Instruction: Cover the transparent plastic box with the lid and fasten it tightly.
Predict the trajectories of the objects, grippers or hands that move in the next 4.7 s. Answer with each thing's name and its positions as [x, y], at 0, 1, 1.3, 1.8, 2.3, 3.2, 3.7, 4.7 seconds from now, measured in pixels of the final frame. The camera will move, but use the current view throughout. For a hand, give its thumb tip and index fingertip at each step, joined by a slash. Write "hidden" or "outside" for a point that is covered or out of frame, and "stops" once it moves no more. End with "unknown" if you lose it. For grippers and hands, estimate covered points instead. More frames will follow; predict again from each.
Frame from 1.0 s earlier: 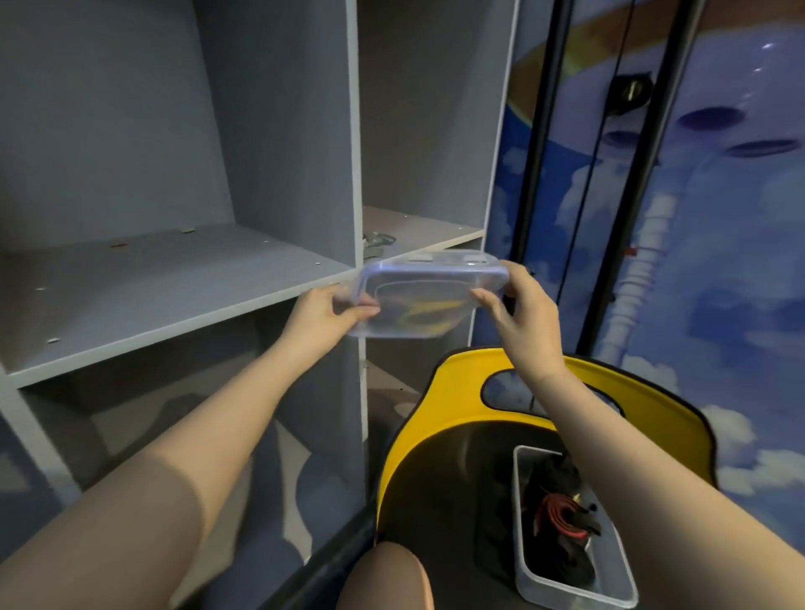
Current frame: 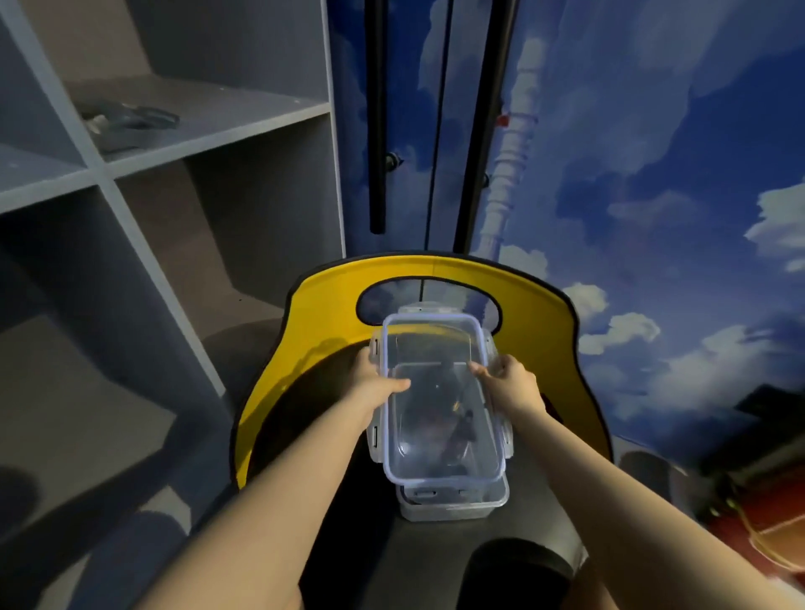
clear plastic lid with blue rim: [439, 400] [448, 431] [447, 432] [445, 433] [446, 436] [450, 442] [429, 433] [425, 417]
transparent plastic box holding cables: [448, 463] [449, 442] [449, 443] [447, 445] [448, 447] [449, 451] [431, 439] [425, 428]
left hand: [411, 384]/[372, 346] [422, 421]/[388, 386] [419, 424]/[389, 389] [418, 425]/[389, 393] [417, 425]/[392, 394] [450, 459]/[419, 389] [418, 439]/[414, 372] [386, 408]/[349, 381]
right hand: [471, 360]/[491, 372] [475, 394]/[488, 387] [477, 398]/[482, 397] [479, 400]/[485, 391] [482, 406]/[485, 393] [473, 403]/[489, 373] [465, 400]/[490, 375] [458, 415]/[485, 391]

